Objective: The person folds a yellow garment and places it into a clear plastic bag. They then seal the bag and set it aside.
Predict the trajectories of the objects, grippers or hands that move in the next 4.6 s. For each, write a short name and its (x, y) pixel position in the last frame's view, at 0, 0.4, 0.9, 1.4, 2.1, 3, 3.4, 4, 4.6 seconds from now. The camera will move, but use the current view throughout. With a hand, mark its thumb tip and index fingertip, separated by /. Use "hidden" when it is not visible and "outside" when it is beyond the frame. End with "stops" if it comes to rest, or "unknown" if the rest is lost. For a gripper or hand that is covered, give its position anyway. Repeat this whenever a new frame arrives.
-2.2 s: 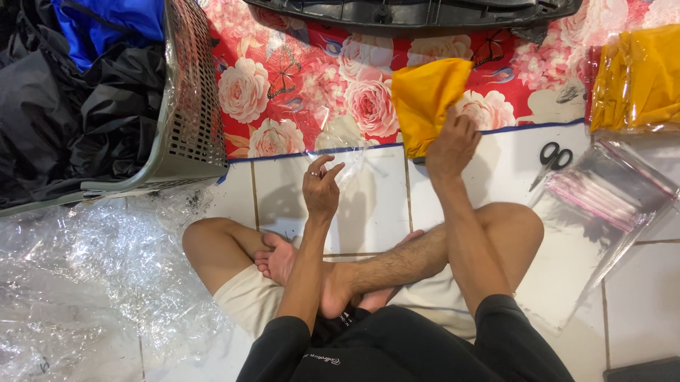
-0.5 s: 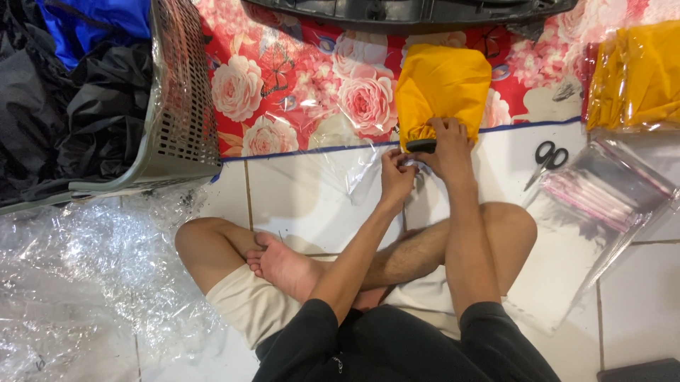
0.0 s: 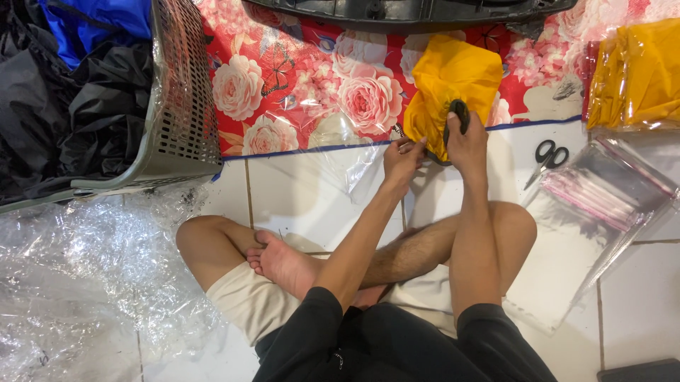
yellow fabric cover with dark elastic trim: (452, 90) (441, 87) (445, 75) (431, 88) (429, 95) (429, 84) (430, 87) (437, 81) (434, 81)
left hand: (428, 139)/(411, 140) (426, 130)/(405, 136) (414, 130)/(393, 131) (407, 129)/(386, 130) (400, 119)/(375, 110) (420, 129)/(414, 100) (421, 118)/(412, 99) (415, 125)/(406, 99) (417, 123)/(386, 117)
right hand: (455, 111)/(457, 125) (451, 103)/(455, 111) (449, 119)/(453, 91) (415, 146)/(412, 113) (418, 159)/(455, 118) (449, 141)/(462, 118) (445, 152)/(458, 133) (456, 137)/(463, 119) (444, 111)/(450, 124)

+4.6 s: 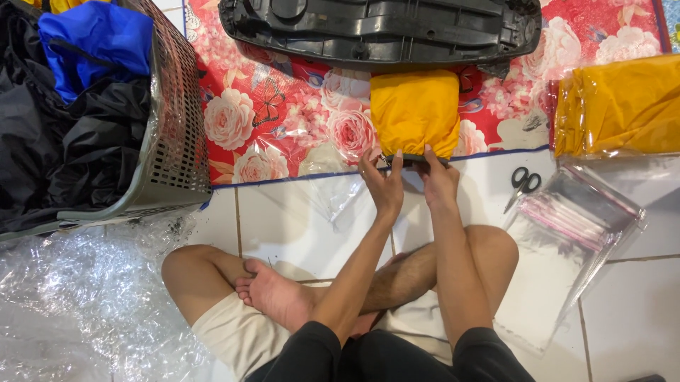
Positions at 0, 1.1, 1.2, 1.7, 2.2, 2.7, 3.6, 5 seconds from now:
yellow fabric cover with dark elastic trim: (414, 115) (408, 120) (408, 121) (408, 126) (408, 128) (399, 126) (418, 136) (381, 172)
clear plastic bag: (317, 172) (317, 172) (317, 172) (317, 172) (317, 172) (317, 172) (317, 172) (312, 140)
left hand: (401, 153)/(372, 147) (400, 151)/(383, 149) (398, 150)/(387, 146) (402, 165)/(395, 174) (408, 168)/(402, 173) (404, 168)/(393, 170) (409, 210)/(412, 200) (336, 172)/(320, 143)
right hand: (425, 141)/(431, 152) (436, 143)/(423, 156) (438, 143)/(428, 157) (444, 131)/(440, 139) (402, 140)/(451, 138) (411, 143)/(436, 137) (458, 147)/(479, 145) (433, 149)/(430, 145)

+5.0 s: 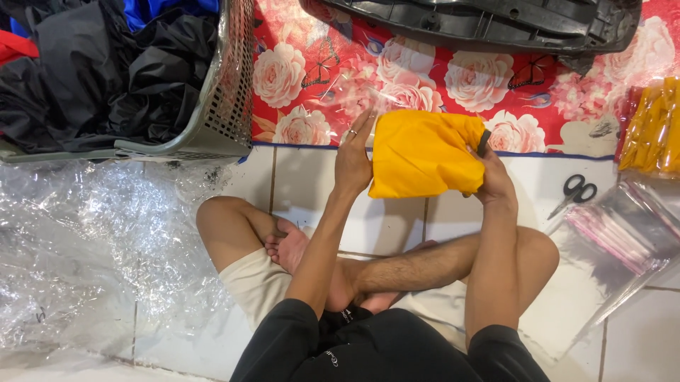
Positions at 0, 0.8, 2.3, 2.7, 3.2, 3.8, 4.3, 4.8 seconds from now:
yellow fabric cover with dark elastic trim: (427, 154) (425, 146) (401, 171) (403, 170) (450, 153) (410, 161) (411, 156) (422, 163)
clear plastic bag: (367, 108) (351, 120) (355, 114) (350, 115) (365, 112) (404, 86) (408, 93) (412, 102)
left hand: (386, 147)/(376, 113) (380, 172)/(382, 131) (368, 162)/(378, 135) (362, 172)/(379, 131) (370, 168)/(385, 116) (388, 159)/(418, 120) (389, 153)/(382, 131) (415, 159)/(418, 163)
right hand: (489, 139)/(487, 134) (453, 140)/(457, 131) (372, 209)/(399, 141) (405, 195)/(398, 146) (433, 173)/(434, 137) (416, 167)/(419, 150) (410, 171)/(423, 130) (413, 169)/(434, 147)

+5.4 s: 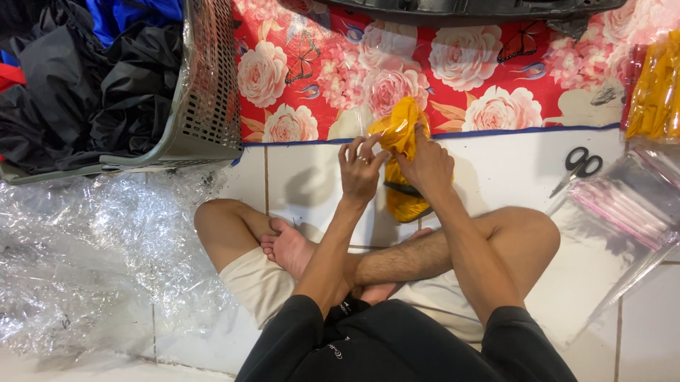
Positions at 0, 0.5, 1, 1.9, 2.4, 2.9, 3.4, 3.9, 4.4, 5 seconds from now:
yellow fabric cover with dark elastic trim: (404, 157) (409, 162) (398, 172) (588, 94) (471, 90) (343, 191) (350, 184) (339, 179) (365, 166) (382, 167)
clear plastic bag: (391, 90) (395, 101) (376, 118) (467, 67) (401, 97) (405, 95) (460, 89) (492, 101) stops
left hand: (371, 148)/(387, 153) (392, 169)/(398, 161) (365, 146)/(348, 143) (438, 124)/(432, 100) (398, 135)/(403, 133) (279, 266)/(265, 257) (311, 210)/(307, 218) (354, 202)/(353, 161) (278, 149)/(267, 142) (295, 145)/(286, 125)
right hand: (396, 154)/(418, 127) (395, 162)/(418, 160) (418, 170)/(420, 146) (501, 145)/(494, 130) (472, 116)/(457, 106) (367, 167)/(365, 169) (455, 131)/(483, 118) (374, 186)/(378, 157) (440, 142)/(440, 113) (480, 135)/(492, 111)

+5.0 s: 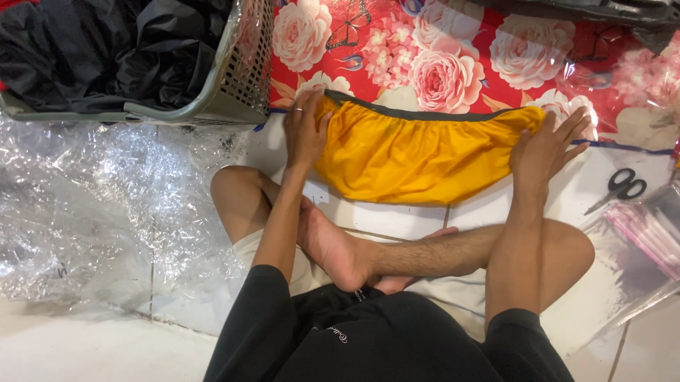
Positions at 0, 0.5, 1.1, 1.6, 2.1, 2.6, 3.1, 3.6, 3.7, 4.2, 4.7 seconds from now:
yellow fabric cover with dark elastic trim: (420, 152) (422, 154) (403, 160) (356, 167) (345, 159) (342, 164) (350, 170) (346, 170) (343, 168) (355, 171) (359, 175)
left hand: (331, 114)/(325, 90) (337, 130)/(324, 107) (308, 118)/(299, 103) (314, 121)/(345, 124) (313, 119)/(316, 122) (292, 111)/(300, 117) (305, 114)/(307, 118) (311, 100)/(307, 95) (315, 101)/(310, 91) (332, 119)/(312, 99) (328, 120)/(324, 114)
right hand: (529, 133)/(548, 109) (550, 109)/(563, 123) (544, 106)/(562, 112) (346, 115)/(356, 112) (379, 156)/(392, 137) (370, 191)/(385, 171) (396, 150)/(404, 146) (383, 162)/(405, 141) (360, 178)/(386, 147) (356, 186)/(387, 154) (407, 163)/(422, 137)

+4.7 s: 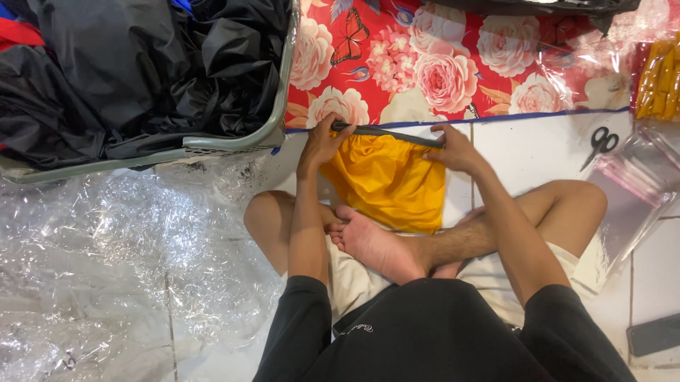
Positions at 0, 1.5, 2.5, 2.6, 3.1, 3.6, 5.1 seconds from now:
yellow fabric cover with dark elastic trim: (387, 176) (399, 147) (395, 144) (395, 144) (399, 143) (395, 144) (399, 148)
left hand: (355, 128)/(345, 125) (384, 135)/(382, 117) (336, 122)/(332, 124) (337, 120)/(331, 122) (339, 123)/(332, 123) (339, 122)/(333, 123) (332, 118)/(327, 120)
right hand: (426, 157)/(432, 131) (390, 194)/(387, 191) (399, 182)/(403, 182) (400, 188)/(404, 190) (376, 161)/(378, 137) (396, 158)/(404, 128) (425, 105)/(428, 108)

